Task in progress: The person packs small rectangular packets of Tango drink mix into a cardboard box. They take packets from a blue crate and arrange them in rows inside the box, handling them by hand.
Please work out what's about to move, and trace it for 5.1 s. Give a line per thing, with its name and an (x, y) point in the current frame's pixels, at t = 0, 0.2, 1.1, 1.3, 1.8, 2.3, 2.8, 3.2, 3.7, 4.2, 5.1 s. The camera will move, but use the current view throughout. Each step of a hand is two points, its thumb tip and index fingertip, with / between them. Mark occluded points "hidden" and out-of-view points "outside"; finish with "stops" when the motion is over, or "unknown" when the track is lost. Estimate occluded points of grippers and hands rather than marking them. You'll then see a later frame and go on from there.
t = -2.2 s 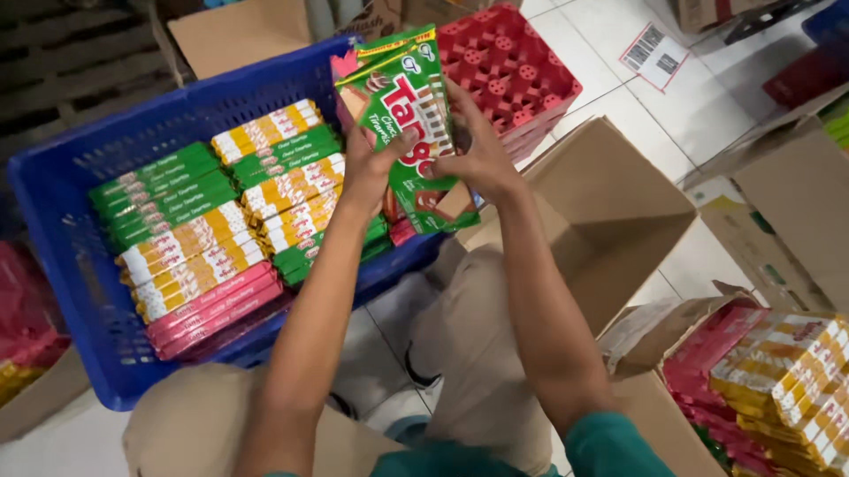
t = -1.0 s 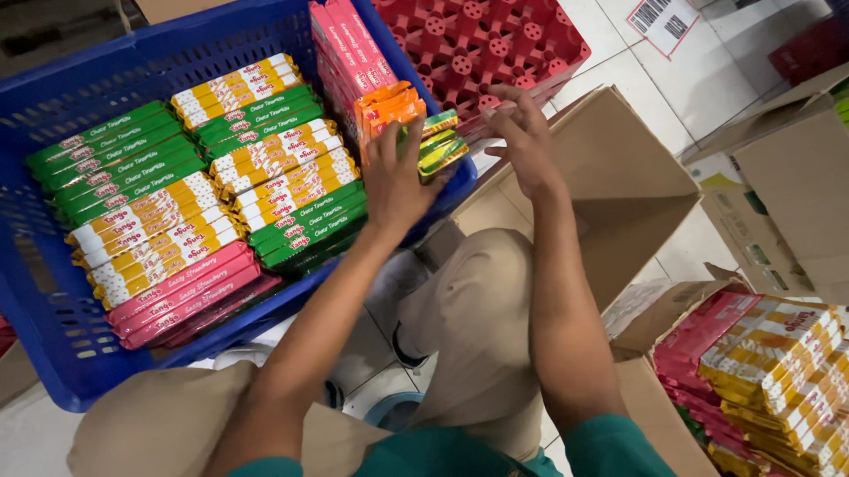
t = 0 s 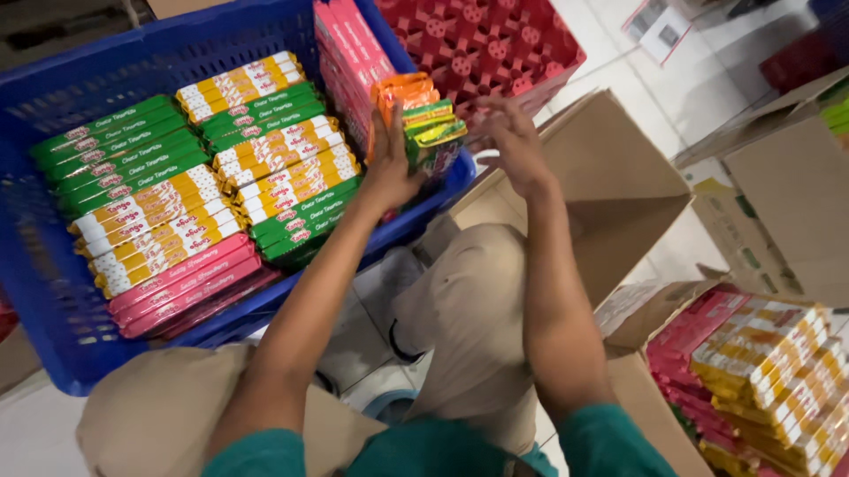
empty open cardboard box: (590, 199) (590, 199) (581, 210) (582, 201) (586, 164) (578, 155) (575, 155) (567, 171) (558, 172) stops
left hand: (428, 172)/(400, 99) (434, 177)/(388, 97) (440, 228)/(459, 217) (471, 242)/(485, 226) (507, 200)/(523, 189) (488, 218)/(509, 189) (463, 285)/(468, 254) (477, 313)/(481, 290) (540, 320)/(545, 287) (586, 368)/(586, 347) (650, 359)/(664, 304)
right hand: (482, 125)/(480, 102) (480, 119)/(482, 103) (526, 333)/(543, 311) (534, 313)/(544, 304) (547, 261)/(554, 253) (535, 251)/(545, 242) (535, 249)/(546, 236) (534, 276)/(582, 242) (581, 447)/(607, 428) outside (750, 461)/(730, 457)

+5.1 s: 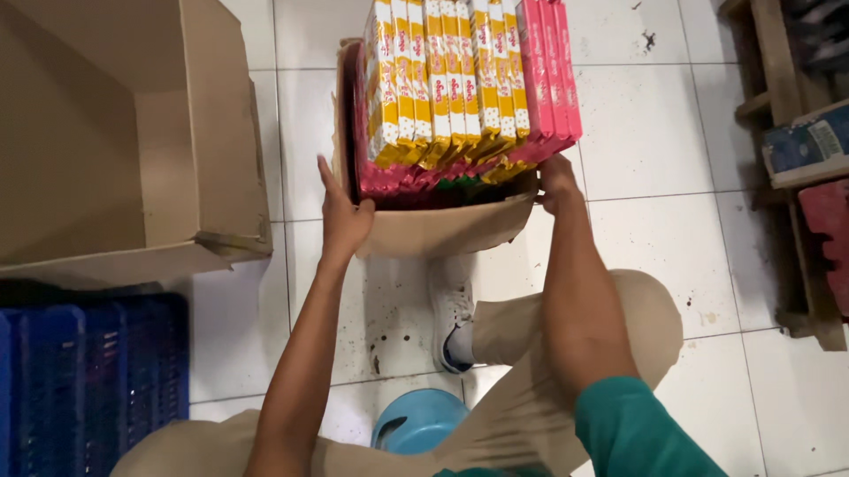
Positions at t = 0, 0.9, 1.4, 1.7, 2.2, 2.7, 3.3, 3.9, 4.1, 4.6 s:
torn cardboard box of Tango packets: (444, 159) (420, 200) (396, 232) (373, 261) (365, 279) (365, 304) (366, 316) (357, 316) stops
bunch of yellow-white Tango packets: (398, 80) (398, 80) (398, 80) (398, 80) (398, 80) (398, 80) (398, 80) (398, 80) (398, 80) (272, 238)
left hand: (366, 203)/(317, 155) (345, 245)/(322, 209) (317, 292)/(296, 257) (293, 327)/(280, 289) (280, 357)/(257, 320) (274, 371)/(249, 336) (277, 412)/(259, 375) (261, 381)/(253, 353) (254, 370)/(242, 348) (272, 318)/(200, 273)
right hand: (534, 144)/(531, 150) (532, 127)/(502, 166) (467, 150)/(460, 180) (440, 178)/(445, 195) (405, 227)/(430, 216) (394, 227)/(447, 196) (416, 259)/(455, 197) (344, 284)/(334, 261) (312, 291)/(308, 282) (317, 260)/(314, 237)

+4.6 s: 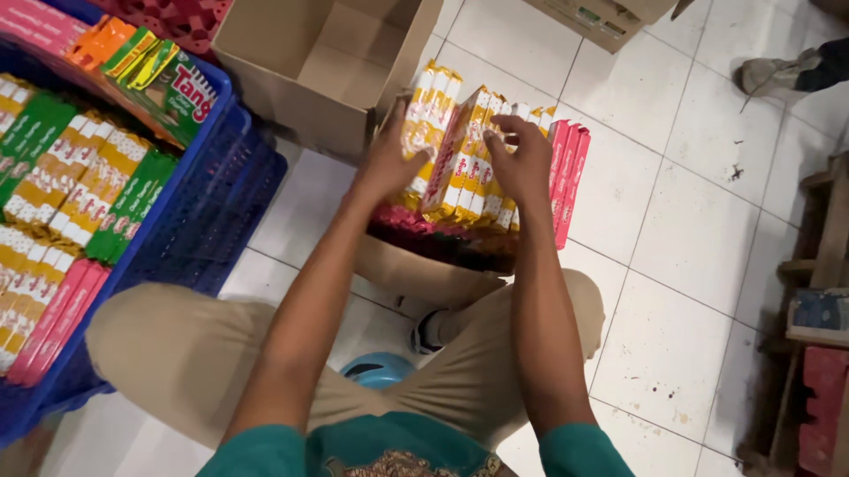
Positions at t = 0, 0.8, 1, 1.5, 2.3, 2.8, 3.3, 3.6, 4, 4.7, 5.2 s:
bunch of yellow-white Tango packets: (427, 126) (368, 122) (311, 122) (192, 107) outside outside outside stops
bunch of yellow-white Tango packets: (471, 156) (471, 156) (471, 156) (471, 156) (471, 156) (471, 156) (471, 156) (471, 156) (470, 150) (447, 136) (289, 137)
left hand: (431, 160)/(402, 104) (356, 167)/(307, 98) (290, 176)/(251, 115) (161, 253)/(165, 242) (155, 245)/(162, 243) (148, 244)/(162, 243) (132, 240)/(147, 243) (169, 219)/(142, 192) (274, 194)/(258, 159) (357, 166)/(352, 138) (306, 142)/(306, 120)
right hand: (488, 135)/(493, 120) (389, 131)/(425, 103) (286, 153)/(315, 121) (153, 134)/(146, 56) outside outside (147, 169)/(126, 149) (337, 169)/(333, 136) (448, 166)/(485, 161) (425, 137)/(472, 80) (302, 157)/(341, 73)

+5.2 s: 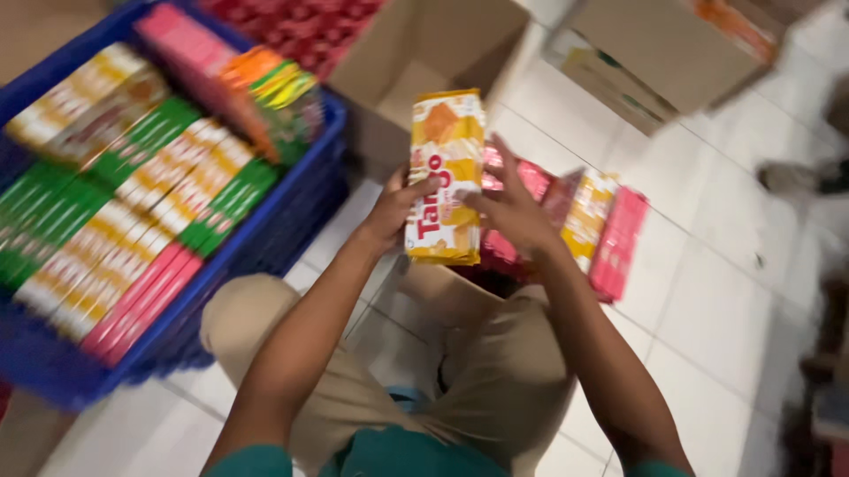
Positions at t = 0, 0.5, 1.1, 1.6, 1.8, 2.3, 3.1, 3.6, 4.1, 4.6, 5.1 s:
bunch of yellow-white Tango packets: (446, 178) (213, 126) (166, 115) (153, 115) stops
bunch of yellow-white Tango packets: (585, 219) (585, 219) (585, 219) (585, 219) (585, 219) (577, 231) (573, 220) (574, 213) (459, 166) (312, 101) (185, 122)
left hand: (443, 183)/(437, 164) (221, 164)/(165, 92) (157, 120)/(134, 78) (149, 123)/(122, 82) (161, 122)/(132, 85) (381, 199)/(393, 154) (417, 285)/(433, 252) (449, 255)/(456, 223) (455, 162)/(457, 136) (311, 143)/(264, 80) (186, 143)/(158, 86)
right hand: (456, 196)/(495, 135) (421, 192)/(425, 151) (430, 207)/(422, 170) (424, 201)/(416, 173) (436, 213)/(433, 181) (548, 218)/(569, 194) (547, 223)/(594, 196) (563, 207)/(605, 183) (463, 179)/(493, 133) (456, 172)/(476, 142) (436, 183)/(445, 159)

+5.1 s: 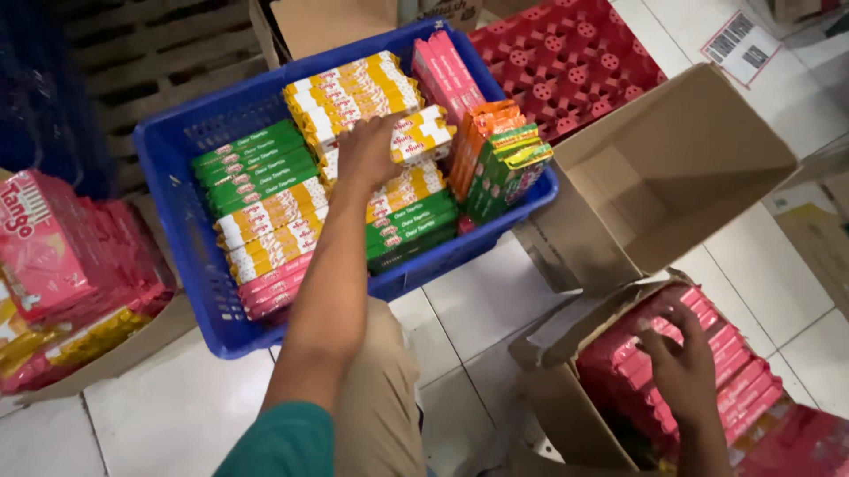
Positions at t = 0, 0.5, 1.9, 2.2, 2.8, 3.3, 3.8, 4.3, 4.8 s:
bunch of yellow-white Tango packets: (395, 143) (376, 145) hidden hidden (365, 142) stops
bunch of pink Tango packets: (807, 448) (807, 448) outside (772, 452) (784, 441) (630, 296) (476, 145) (397, 164) (388, 167)
left hand: (398, 171)/(403, 115) (377, 156)/(388, 117) (555, 401)/(585, 379) (557, 406)/(584, 394) (584, 417)/(617, 396) (623, 326)/(633, 294) (485, 205)/(466, 132) (406, 190)/(391, 140) (415, 187)/(394, 141)
right hand: (641, 324)/(657, 299) (625, 324)/(629, 309) (819, 439)/outside (794, 472)/outside outside (666, 354)/(724, 307) (621, 307)/(645, 269) (609, 302)/(617, 279) (657, 322)/(663, 313)

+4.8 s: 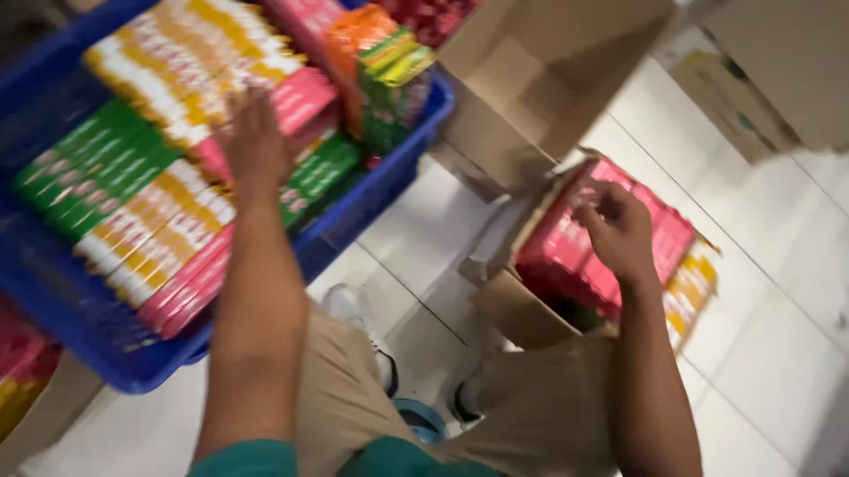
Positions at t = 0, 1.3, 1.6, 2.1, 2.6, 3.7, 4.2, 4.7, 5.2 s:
bunch of yellow-white Tango packets: (688, 294) (681, 293) (755, 299) (564, 210) (350, 130) (301, 151) (315, 161) stops
left hand: (304, 137)/(259, 90) (514, 290)/(542, 265) (524, 278)/(548, 250) (542, 241)/(524, 173) (357, 175)/(327, 80) (335, 155)/(323, 127) (481, 261)/(490, 241) (492, 268)/(503, 247) (480, 273)/(496, 251)
right hand: (577, 202)/(581, 191) (662, 277)/(715, 264) (732, 283)/(802, 273) (583, 212)/(613, 165) (495, 171)/(503, 140) (601, 170)/(601, 155) (679, 238)/(694, 231) (632, 244)/(647, 242) (632, 265)/(674, 253)

